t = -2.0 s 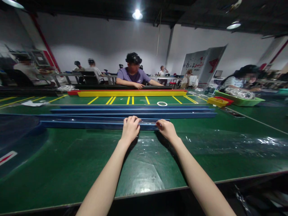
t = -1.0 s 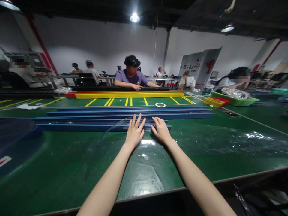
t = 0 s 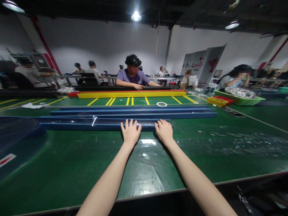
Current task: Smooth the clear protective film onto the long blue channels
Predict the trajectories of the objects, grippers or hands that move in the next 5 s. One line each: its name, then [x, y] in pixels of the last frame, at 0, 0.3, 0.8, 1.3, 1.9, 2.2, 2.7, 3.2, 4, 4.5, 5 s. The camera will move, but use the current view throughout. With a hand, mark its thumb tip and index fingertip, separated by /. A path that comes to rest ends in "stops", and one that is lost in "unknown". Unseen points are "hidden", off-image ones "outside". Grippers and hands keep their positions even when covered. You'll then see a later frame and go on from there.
left hand: [141, 125]/[137, 121] [147, 128]/[147, 123] [141, 125]/[139, 123] [148, 130]/[148, 124] [149, 129]/[148, 124] [148, 129]/[147, 124] [148, 129]/[147, 124] [146, 129]/[146, 123] [146, 130]/[146, 124] [145, 128]/[143, 124] [146, 131]/[148, 125]
right hand: [156, 123]/[157, 123] [148, 128]/[150, 122] [160, 123]/[162, 120] [152, 126]/[155, 121] [153, 127]/[155, 121] unknown

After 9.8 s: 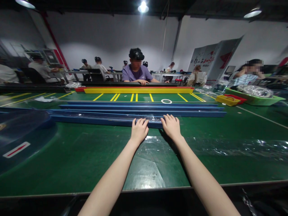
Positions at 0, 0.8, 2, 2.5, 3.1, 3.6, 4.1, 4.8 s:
left hand: [147, 126]/[149, 121] [147, 127]/[150, 122] [148, 128]/[151, 121] [149, 128]/[151, 121] [148, 122]/[145, 121] [146, 122]/[142, 122] stops
right hand: [162, 119]/[163, 117] [159, 121]/[160, 119] [174, 123]/[173, 123] [171, 126]/[170, 123] stops

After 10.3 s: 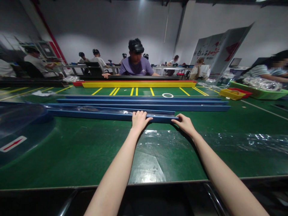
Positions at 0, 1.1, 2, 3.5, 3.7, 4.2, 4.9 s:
left hand: [152, 118]/[146, 117] [152, 118]/[146, 117] [153, 118]/[146, 117] [152, 120]/[147, 117] [149, 120]/[144, 115] [145, 119]/[140, 116] [143, 119]/[139, 118]
right hand: [172, 120]/[175, 120] [172, 120]/[175, 120] [167, 113]/[168, 115] [160, 110]/[160, 115] [161, 110]/[161, 116] [171, 111]/[172, 117] [171, 111]/[171, 117]

